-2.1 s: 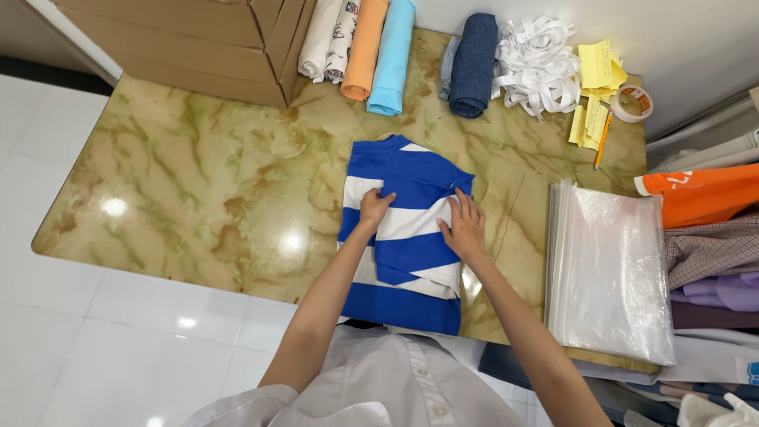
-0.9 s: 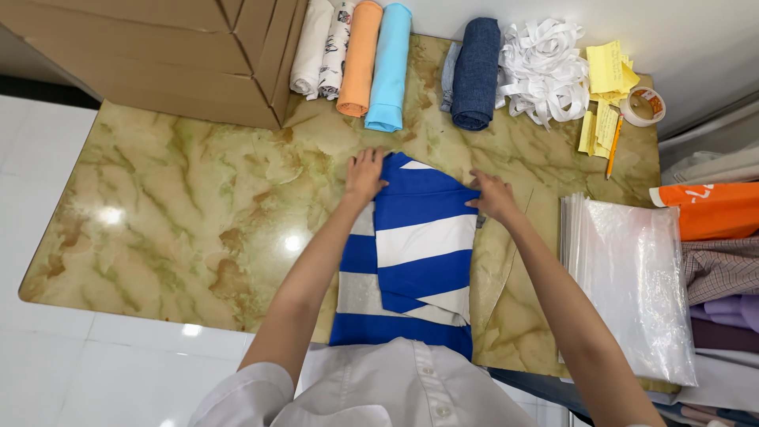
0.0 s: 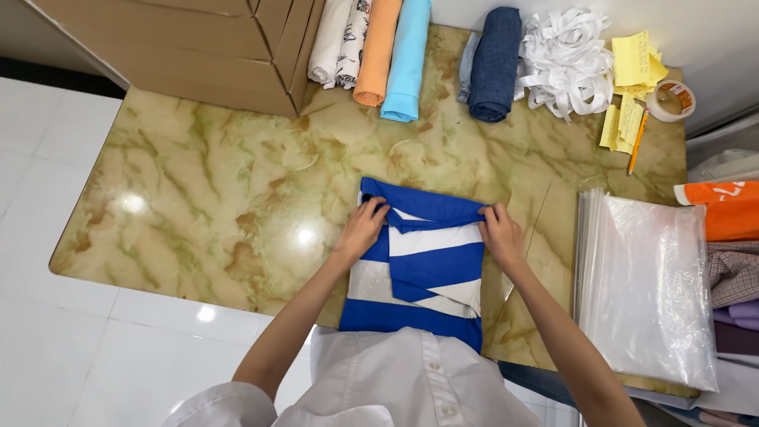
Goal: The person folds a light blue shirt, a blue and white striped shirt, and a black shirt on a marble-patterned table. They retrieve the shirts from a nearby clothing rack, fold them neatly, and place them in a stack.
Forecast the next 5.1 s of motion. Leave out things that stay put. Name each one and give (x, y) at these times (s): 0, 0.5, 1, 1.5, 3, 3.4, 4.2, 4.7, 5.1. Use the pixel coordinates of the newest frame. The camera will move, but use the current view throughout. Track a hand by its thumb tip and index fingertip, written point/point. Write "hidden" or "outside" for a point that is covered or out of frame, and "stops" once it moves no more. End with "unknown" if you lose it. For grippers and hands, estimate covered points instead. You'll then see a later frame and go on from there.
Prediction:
blue and white striped shirt: (417, 261) (417, 262) (419, 262) (416, 266) (420, 269) (422, 280) (424, 262) stops
left hand: (380, 218)/(388, 208) (374, 174)/(358, 184) (374, 186)/(376, 192) (369, 212)/(353, 190) (377, 226)/(373, 218) (373, 245)/(376, 229) (390, 206)/(391, 191) (392, 204)/(391, 178) (417, 199)/(398, 187)
right hand: (483, 221)/(483, 214) (496, 193)/(501, 199) (490, 202)/(499, 205) (478, 227)/(491, 201) (475, 245)/(481, 226) (476, 266)/(473, 238) (486, 215)/(492, 200) (479, 218)/(482, 199) (477, 222)/(479, 196)

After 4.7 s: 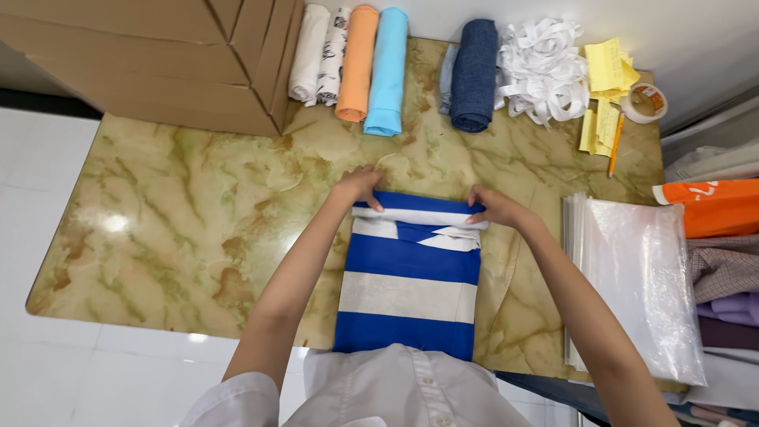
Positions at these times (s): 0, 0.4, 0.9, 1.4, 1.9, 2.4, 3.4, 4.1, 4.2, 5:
left hand: (381, 214)/(379, 188) (406, 209)/(386, 197) (415, 225)/(410, 193) (409, 230)/(414, 202) (415, 242)/(430, 219) (418, 235)/(431, 224) (405, 242)/(416, 227) (411, 250)/(418, 221) (412, 242)/(419, 218) (419, 240)/(426, 206)
right hand: (467, 224)/(470, 204) (466, 227)/(466, 201) (469, 229)/(474, 207) (445, 237)/(451, 211) (436, 255)/(449, 223) (437, 255)/(437, 225) (430, 263)/(436, 227) (445, 268)/(449, 230) (450, 261)/(456, 229) (459, 239)/(463, 216)

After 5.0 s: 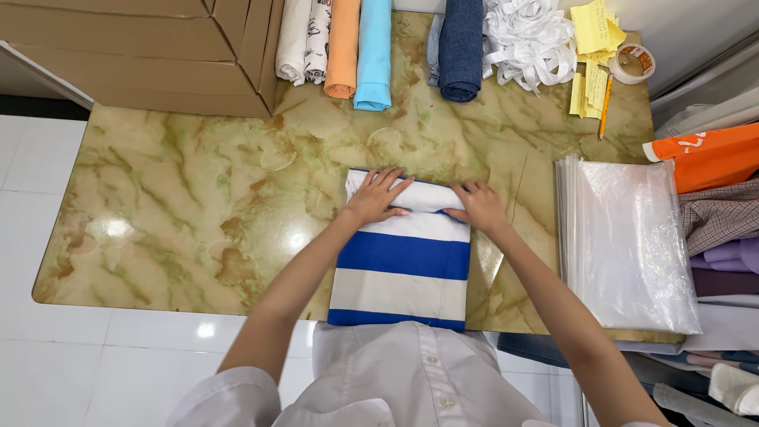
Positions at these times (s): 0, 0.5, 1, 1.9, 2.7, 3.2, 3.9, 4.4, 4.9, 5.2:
left hand: (408, 214)/(412, 180) (398, 209)/(405, 182) (390, 220)/(402, 187) (384, 223)/(390, 193) (372, 211)/(377, 187) (366, 201)/(373, 170) (349, 202)/(327, 180) (340, 203)/(309, 193) (402, 211)/(395, 174) (404, 225)/(392, 186)
right hand: (448, 211)/(451, 187) (452, 217)/(449, 186) (437, 221)/(440, 194) (437, 230)/(436, 202) (449, 226)/(440, 192) (455, 212)/(447, 180) (454, 220)/(446, 187) (448, 211)/(446, 187) (452, 213)/(445, 181) (438, 224)/(436, 187)

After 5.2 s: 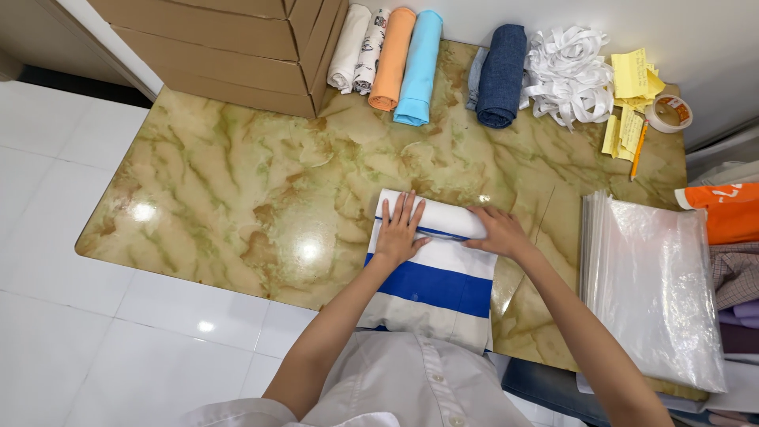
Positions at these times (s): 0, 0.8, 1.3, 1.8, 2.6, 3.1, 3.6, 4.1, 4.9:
blue and white striped shirt: (432, 261) (430, 262) (426, 255) (430, 255) (434, 250) (427, 225) (431, 209) stops
left hand: (431, 239)/(425, 201) (413, 231)/(422, 202) (407, 222)/(402, 188) (381, 220)/(357, 195) (414, 227)/(427, 201) (419, 194)/(438, 175) (438, 245)/(436, 221) (360, 217)/(355, 221) (360, 220)/(361, 222)
right hand: (465, 244)/(467, 209) (436, 242)/(438, 205) (459, 248)/(465, 213) (472, 249)/(472, 217) (468, 235)/(471, 213) (463, 233)/(473, 198) (457, 216)/(476, 188) (453, 223)/(466, 201) (456, 218)/(464, 187)

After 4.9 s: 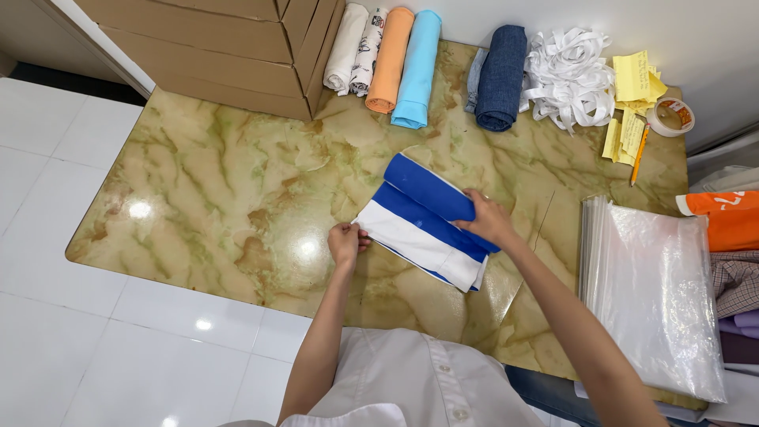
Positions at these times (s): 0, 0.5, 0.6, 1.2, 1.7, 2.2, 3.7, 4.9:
left hand: (358, 226)/(358, 227) (423, 231)/(399, 203) (442, 246)/(400, 206) (455, 268)/(464, 250) (453, 250)/(453, 243) (400, 221)/(409, 196) (426, 220)/(417, 201) (415, 239)/(432, 202)
right hand: (456, 224)/(464, 193) (455, 229)/(460, 197) (454, 234)/(454, 200) (463, 235)/(462, 200) (461, 243)/(453, 212) (461, 246)/(459, 202) (461, 246)/(464, 214) (465, 257)/(469, 215)

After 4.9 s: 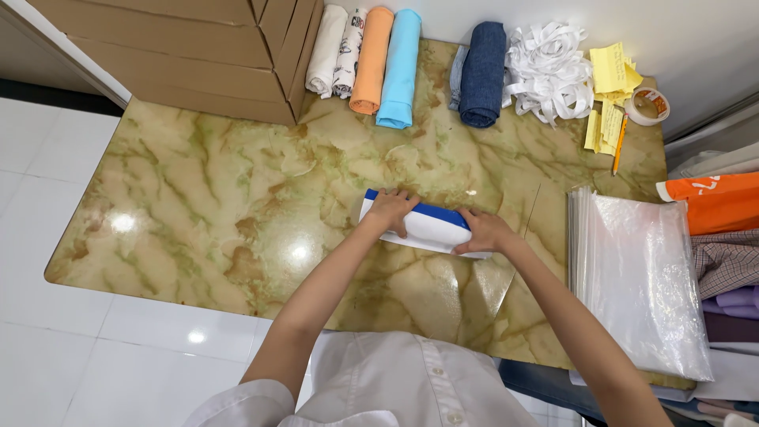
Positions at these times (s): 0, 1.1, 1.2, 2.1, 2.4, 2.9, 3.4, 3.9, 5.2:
blue and white striped shirt: (427, 224) (413, 217) (412, 206) (362, 34) (366, 22) (387, 35) (383, 55) (383, 55) hidden
left hand: (402, 239)/(417, 201) (422, 233)/(406, 192) (413, 216)/(378, 188) (380, 47)/(357, 52) (379, 49)/(359, 43) (402, 46)/(364, 43) (414, 105)/(414, 109) (646, 231)/(636, 232) outside
right hand: (453, 254)/(454, 212) (439, 255)/(450, 221) (437, 244)/(449, 211) (403, 115)/(421, 100) (423, 122)/(430, 116) (426, 128)/(428, 127) (542, 145)/(540, 142) outside outside

